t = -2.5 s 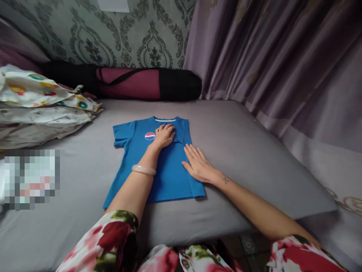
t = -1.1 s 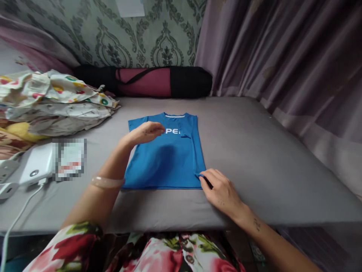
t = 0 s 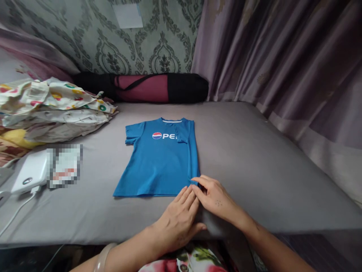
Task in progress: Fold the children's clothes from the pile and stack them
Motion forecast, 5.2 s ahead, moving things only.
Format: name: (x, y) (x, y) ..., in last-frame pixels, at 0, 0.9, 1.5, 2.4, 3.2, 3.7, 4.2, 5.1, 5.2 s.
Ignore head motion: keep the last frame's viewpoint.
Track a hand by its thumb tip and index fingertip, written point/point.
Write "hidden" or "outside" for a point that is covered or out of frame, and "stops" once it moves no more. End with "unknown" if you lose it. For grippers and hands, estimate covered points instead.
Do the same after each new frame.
blue Pepsi T-shirt: (161, 157) (161, 157) (161, 157) (161, 157) (161, 157) (158, 156) (155, 155) (172, 157) (172, 157)
left hand: (207, 226)/(205, 200) (193, 195)/(196, 194) (191, 189)/(198, 175) (142, 176)/(139, 162) (123, 173)/(120, 178) (123, 176)/(121, 178) (124, 178)/(122, 183) (152, 180)/(156, 174) (151, 180)/(155, 174)
right hand: (195, 185)/(189, 180) (187, 140)/(186, 137) (183, 142)/(185, 137) (162, 137)/(166, 128) (133, 171)/(130, 162) (124, 129)/(129, 126) unknown

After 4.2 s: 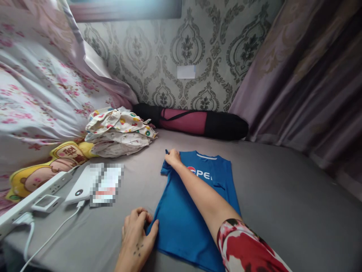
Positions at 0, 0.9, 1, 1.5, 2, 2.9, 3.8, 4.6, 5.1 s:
blue Pepsi T-shirt: (193, 201) (210, 208) stops
left hand: (155, 220)/(151, 224) (185, 234)/(190, 228) (184, 234)/(189, 228) (180, 236)/(188, 230) (173, 248)/(189, 218) (186, 248)/(192, 236) (167, 224)/(173, 217) (157, 218)/(160, 207) (170, 224)/(173, 212)

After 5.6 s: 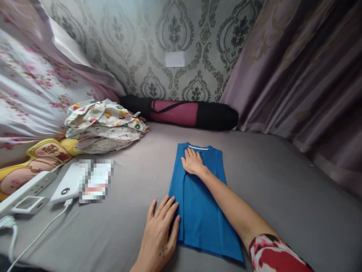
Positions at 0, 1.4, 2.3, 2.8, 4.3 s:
left hand: (175, 219)/(180, 203) (178, 221)/(185, 205) (192, 183)/(190, 169) (194, 219)/(188, 193) (168, 240)/(172, 243)
right hand: (182, 156)/(186, 150) (204, 152)/(211, 147) (208, 182)/(213, 170) (210, 215)/(214, 193) (234, 263)/(223, 246)

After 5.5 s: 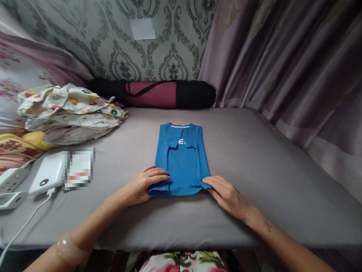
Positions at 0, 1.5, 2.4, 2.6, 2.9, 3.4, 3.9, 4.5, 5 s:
blue Pepsi T-shirt: (182, 159) (182, 161) (181, 151) stops
left hand: (158, 189)/(171, 180) (156, 188)/(171, 181) (162, 153)/(158, 154) (159, 157)/(158, 153) (158, 161)/(158, 156) (160, 162)/(163, 154) (174, 170)/(177, 158) (172, 171)/(175, 157) (166, 170)/(166, 156)
right hand: (210, 188)/(200, 180) (215, 187)/(196, 179) (204, 154)/(204, 149) (203, 158)/(202, 151) (203, 162)/(201, 156) (203, 163)/(199, 155) (185, 177)/(178, 165) (192, 172)/(186, 161) (200, 170)/(197, 154)

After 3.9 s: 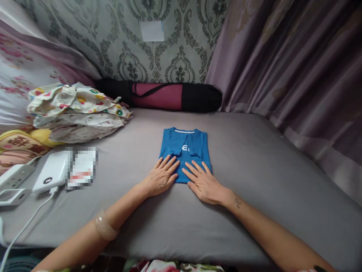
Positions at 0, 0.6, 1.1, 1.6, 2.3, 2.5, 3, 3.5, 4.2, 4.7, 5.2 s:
left hand: (177, 175)/(180, 162) (175, 176)/(178, 162) (169, 175)/(169, 160) (174, 182)/(178, 164) (176, 175)/(178, 162) (175, 176)/(177, 164) (179, 183)/(182, 168) (169, 178)/(173, 164) (173, 183)/(176, 182) (171, 177)/(175, 172) (160, 178)/(176, 173)
right hand: (188, 184)/(182, 170) (196, 179)/(189, 166) (204, 177)/(202, 160) (201, 176)/(198, 161) (194, 178)/(191, 164) (195, 180)/(191, 165) (190, 187)/(182, 174) (202, 180)/(197, 165) (199, 191)/(193, 175) (215, 178)/(198, 167) (222, 181)/(201, 172)

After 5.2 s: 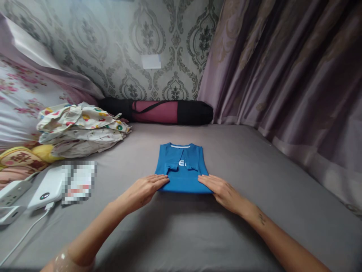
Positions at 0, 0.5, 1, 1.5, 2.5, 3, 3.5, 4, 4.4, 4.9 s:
left hand: (157, 188)/(172, 182) (160, 188)/(162, 189) (161, 158)/(162, 162) (164, 155)/(162, 157) (173, 160)/(173, 152) (179, 163)/(178, 156) (180, 162)/(174, 153) (177, 162)/(171, 153) (176, 163)/(168, 154) (171, 161)/(166, 154)
right hand: (216, 188)/(196, 181) (212, 191)/(202, 187) (202, 159)/(202, 164) (201, 156)/(203, 159) (185, 159)/(185, 150) (182, 164)/(179, 156) (185, 161)/(188, 152) (187, 160)/(191, 152) (189, 161)/(195, 153) (192, 160)/(198, 153)

